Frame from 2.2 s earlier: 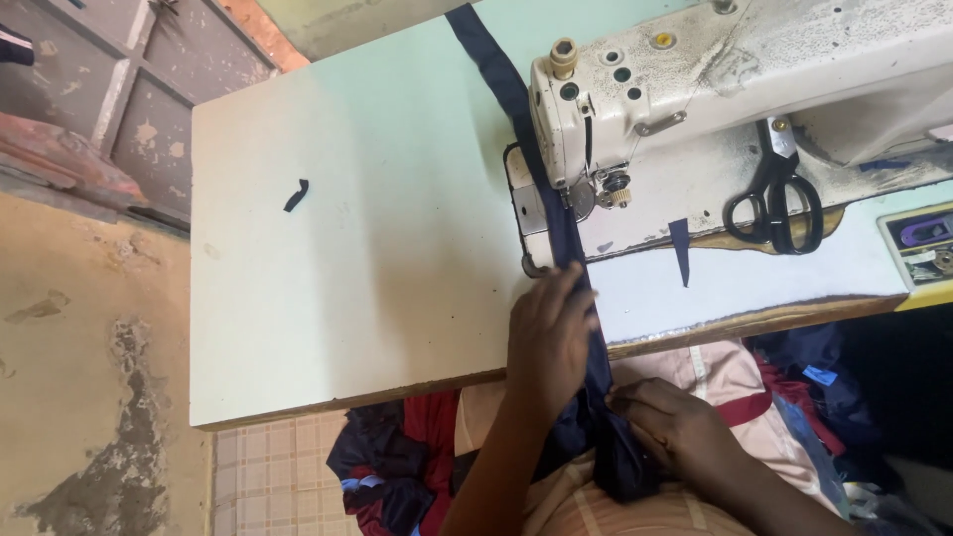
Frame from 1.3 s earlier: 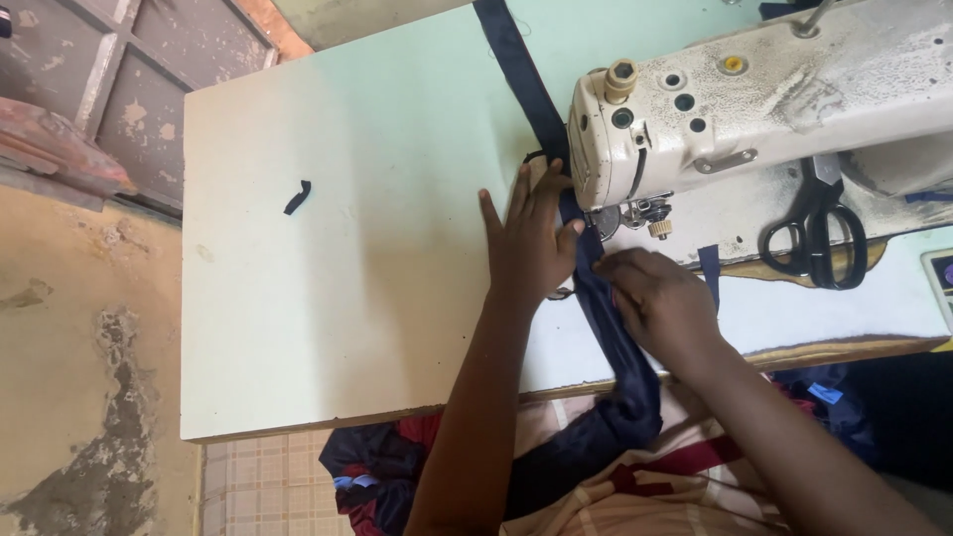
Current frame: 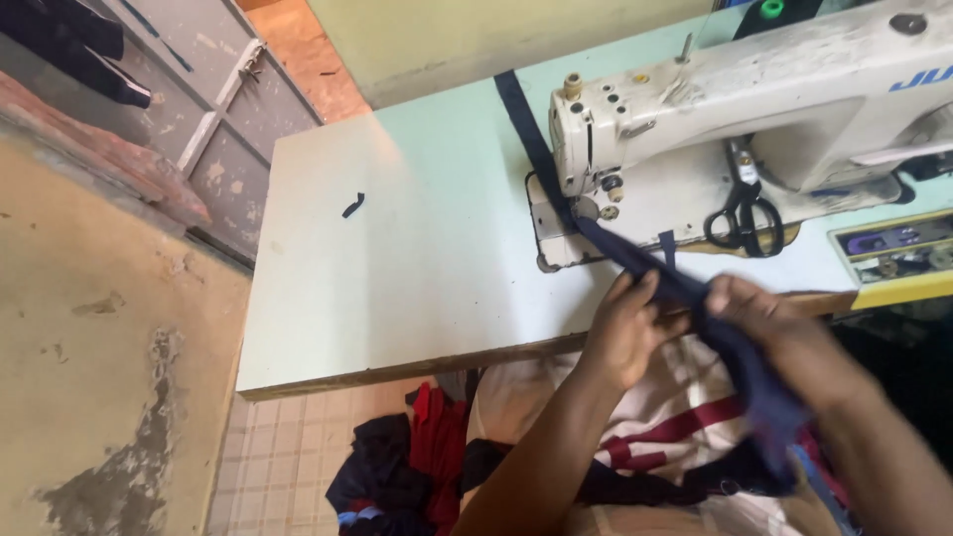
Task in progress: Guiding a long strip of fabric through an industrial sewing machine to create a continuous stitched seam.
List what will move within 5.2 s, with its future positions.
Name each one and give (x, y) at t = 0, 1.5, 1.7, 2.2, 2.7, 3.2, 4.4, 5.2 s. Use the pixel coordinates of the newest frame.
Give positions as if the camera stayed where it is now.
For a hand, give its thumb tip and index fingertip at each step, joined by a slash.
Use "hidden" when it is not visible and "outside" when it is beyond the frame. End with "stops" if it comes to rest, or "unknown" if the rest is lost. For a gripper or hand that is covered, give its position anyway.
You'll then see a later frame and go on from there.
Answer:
long navy fabric strip with red edge: (625, 256) (589, 259) (578, 257) (577, 229) (577, 248) (579, 272) (586, 271) (584, 259)
left hand: (656, 282)/(656, 278) (582, 244)/(567, 234) (569, 239)/(558, 217) (598, 265)/(586, 239) (591, 252)/(581, 225) (605, 364)/(582, 369) (624, 397)/(633, 398) (588, 268)/(588, 245)
right hand: (710, 311)/(711, 307) (626, 353)/(610, 336) (626, 364)/(612, 347) (614, 364)/(601, 347) (611, 332)/(595, 322) (605, 375)/(603, 369) (632, 393)/(614, 372) (611, 387)/(600, 375)

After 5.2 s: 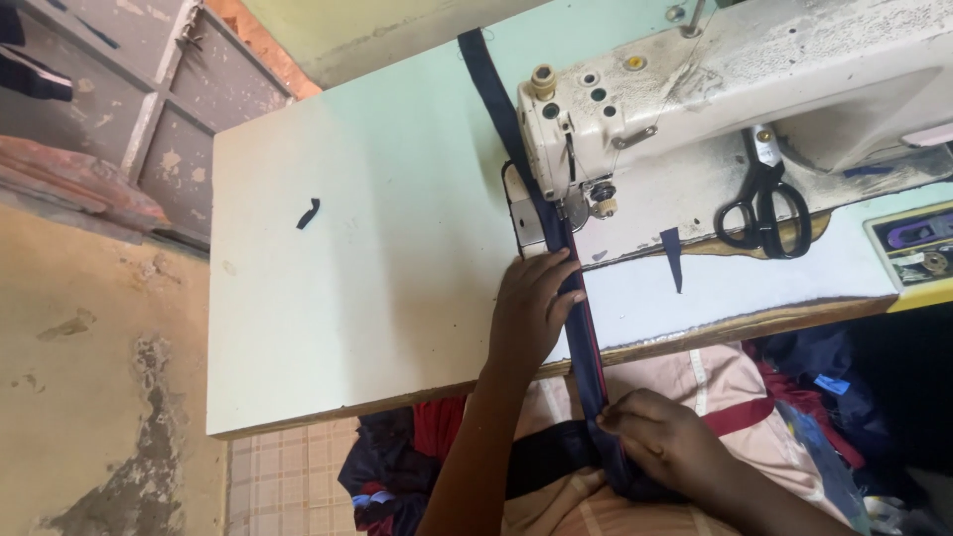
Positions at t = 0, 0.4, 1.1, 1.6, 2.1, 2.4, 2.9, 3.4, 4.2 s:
long navy fabric strip with red edge: (572, 283) (571, 285) (567, 267) (558, 235) (563, 237) (564, 261) (567, 289) outside (578, 305)
left hand: (577, 292)/(576, 265) (594, 311)/(579, 267) (577, 237)/(547, 214) (589, 303)/(579, 265) (580, 248)/(556, 218) (574, 218)/(543, 197) (570, 408)/(577, 417) outside (465, 440)/(470, 439)
right hand: (609, 436)/(596, 422) (615, 424)/(594, 422) (601, 347)/(582, 329) (601, 350)/(586, 336) (584, 289)/(576, 283) (580, 282)/(579, 254) (588, 357)/(579, 342) unknown

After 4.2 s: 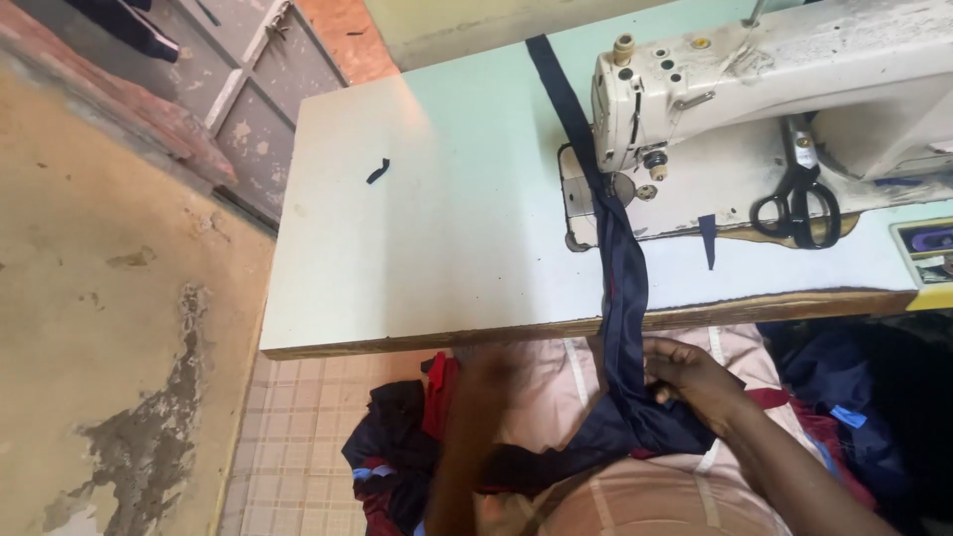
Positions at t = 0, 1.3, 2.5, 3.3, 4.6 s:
long navy fabric strip with red edge: (624, 275) (629, 282) (617, 249) (618, 235) (615, 206)
left hand: (514, 367)/(516, 371) (652, 391)/(657, 386) (604, 230)/(609, 215) (623, 244)/(622, 219) (635, 262)/(624, 226)
right hand: (645, 367)/(632, 351) (674, 434)/(648, 413) (653, 383)/(638, 369) (642, 365)/(625, 363) (642, 300)/(629, 292)

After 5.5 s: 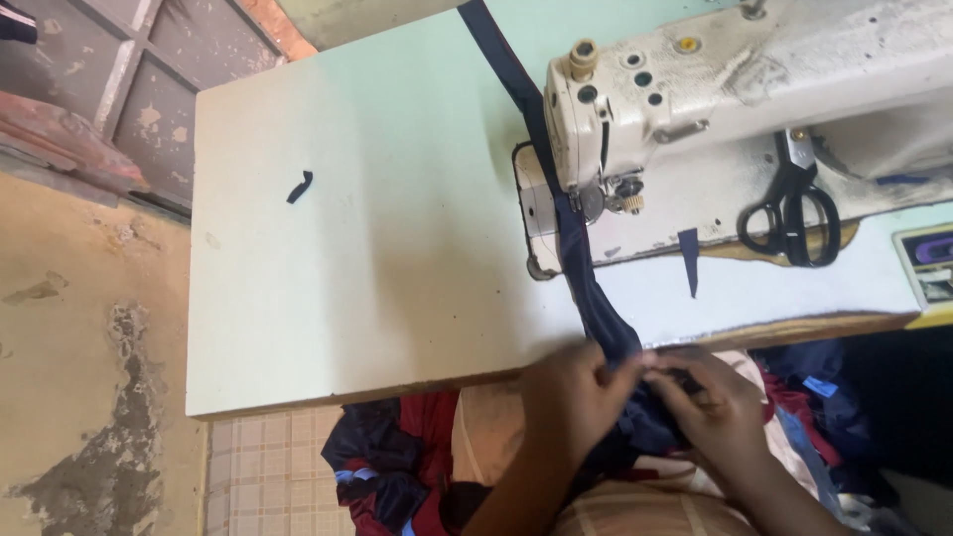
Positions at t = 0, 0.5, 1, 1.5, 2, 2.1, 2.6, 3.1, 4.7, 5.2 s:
long navy fabric strip with red edge: (578, 268) (590, 301) (606, 318) (591, 292) (596, 287) (587, 297) (593, 295) (588, 271) (638, 287) (587, 323)
left hand: (635, 344)/(590, 375) (612, 406)/(608, 413) (647, 427)/(651, 419) (630, 431)/(632, 431) (594, 269)/(560, 228) (581, 272)/(554, 224) (579, 295)/(597, 274) (598, 296)/(588, 253) outside (616, 438)/(600, 430)
right hand: (653, 373)/(657, 366) (626, 414)/(632, 414) (709, 442)/(683, 430) (641, 440)/(627, 410) (637, 412)/(626, 397) (645, 415)/(628, 400) (640, 414)/(619, 404) (622, 363)/(606, 352) (684, 442)/(737, 460) (659, 460)/(659, 466)

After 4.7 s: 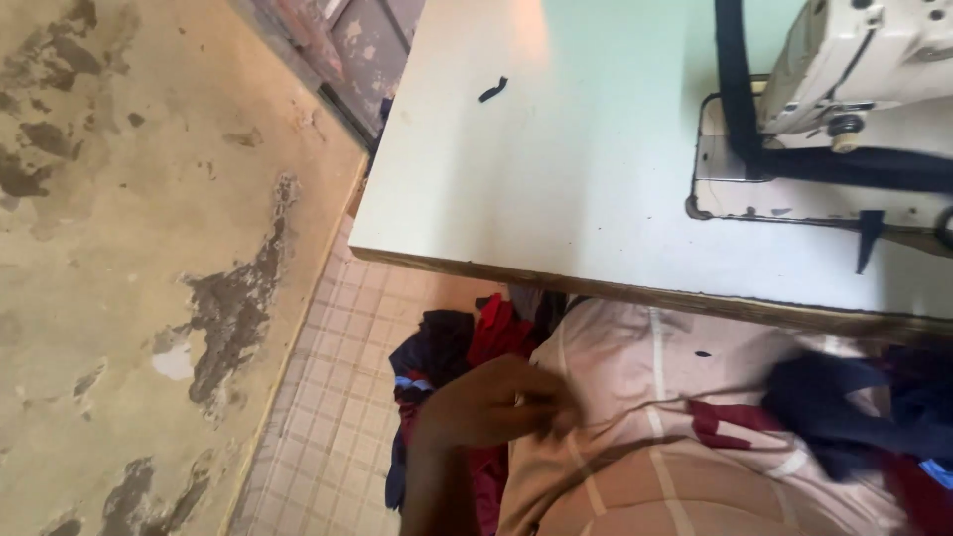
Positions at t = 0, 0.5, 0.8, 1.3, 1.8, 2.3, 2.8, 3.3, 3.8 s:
long navy fabric strip with red edge: (849, 167) (734, 259) (736, 260) (749, 262) (754, 250) (737, 238) (742, 228) (749, 200) (737, 195)
left hand: (563, 410)/(561, 425) (728, 368)/(710, 364) (745, 385)/(744, 382) (752, 412)/(764, 409) (749, 411)/(699, 424) (724, 257)/(712, 216) (744, 283)/(754, 262) (751, 215)/(753, 184) (741, 141)/(746, 104)
right hand: (842, 316)/(896, 337) (770, 396)/(766, 403) (743, 405)/(750, 410) (748, 438)/(725, 413) (757, 410)/(748, 384) (784, 407)/(771, 375) (742, 400)/(719, 379) (764, 312)/(743, 288) (754, 216)/(741, 204)

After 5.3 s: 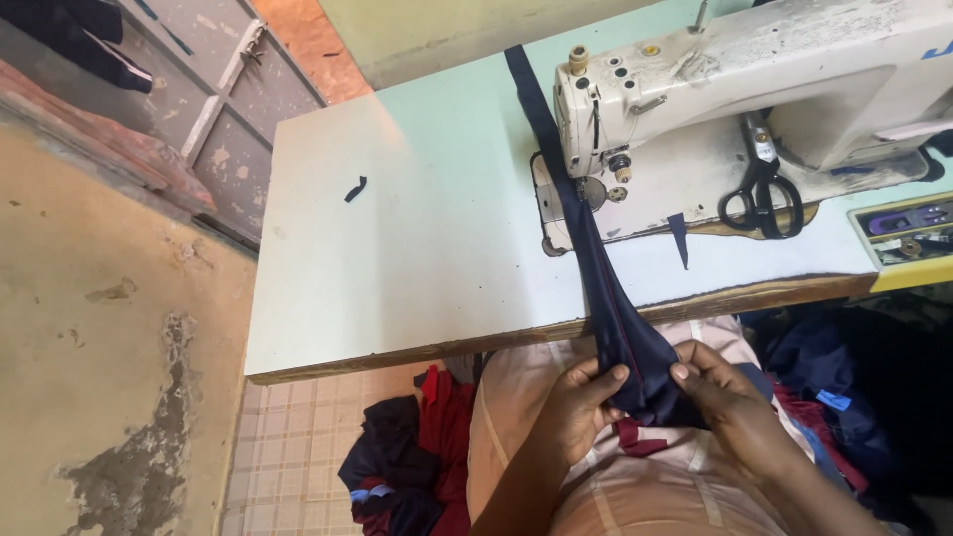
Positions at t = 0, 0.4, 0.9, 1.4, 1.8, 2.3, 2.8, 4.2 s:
long navy fabric strip with red edge: (593, 268) (593, 263) (591, 246) (577, 236) (584, 220) (589, 232) (579, 221) (592, 261)
left hand: (625, 370)/(633, 360) (630, 375)/(633, 376) (590, 300)/(589, 330) (563, 211)/(562, 193) (611, 266)/(605, 231) (596, 251)/(589, 216) (575, 181)/(564, 152) (637, 380)/(635, 382)
right hand: (672, 367)/(663, 374) (641, 400)/(632, 384) (635, 365)/(622, 350) (648, 369)/(631, 358) (633, 362)/(618, 359) (630, 333)/(612, 316) (597, 239)/(587, 233) (640, 398)/(629, 381)

